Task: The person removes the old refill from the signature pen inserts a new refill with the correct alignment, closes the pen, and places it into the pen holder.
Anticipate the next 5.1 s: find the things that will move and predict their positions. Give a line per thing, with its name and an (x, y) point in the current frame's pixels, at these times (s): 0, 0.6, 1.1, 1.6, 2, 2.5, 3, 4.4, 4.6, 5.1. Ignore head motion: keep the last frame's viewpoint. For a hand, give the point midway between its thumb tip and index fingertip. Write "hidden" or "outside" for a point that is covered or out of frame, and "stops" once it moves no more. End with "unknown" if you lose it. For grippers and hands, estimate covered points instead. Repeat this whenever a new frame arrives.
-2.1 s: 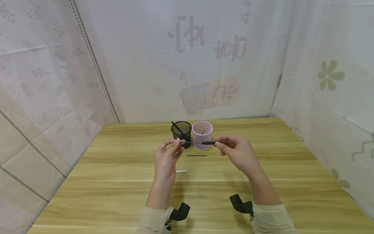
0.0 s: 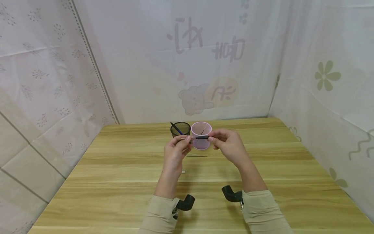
white pen barrel: (183, 172) (183, 172) (183, 172) (180, 171) (183, 153) (180, 144) (179, 143) (187, 142) (190, 142) (192, 141)
left hand: (196, 137) (195, 148) (182, 170) (183, 173) (188, 157) (186, 146) (184, 144) (192, 143) (194, 144) (195, 143)

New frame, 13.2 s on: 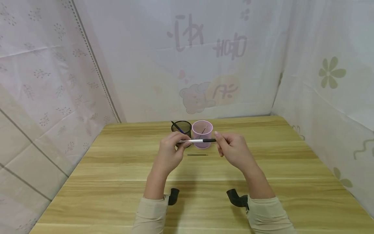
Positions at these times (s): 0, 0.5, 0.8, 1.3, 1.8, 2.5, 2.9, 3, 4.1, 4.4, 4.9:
right hand: (223, 143) (217, 138) (217, 141) (220, 143) (216, 138) (219, 144) (216, 145) (216, 146) (217, 145) (218, 139) (216, 146)

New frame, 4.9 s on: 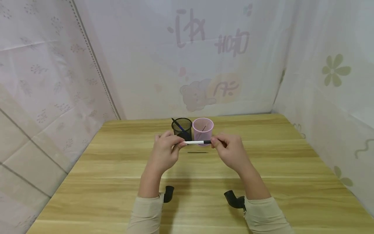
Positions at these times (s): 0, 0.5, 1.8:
right hand: (217, 144) (218, 138) (193, 123)

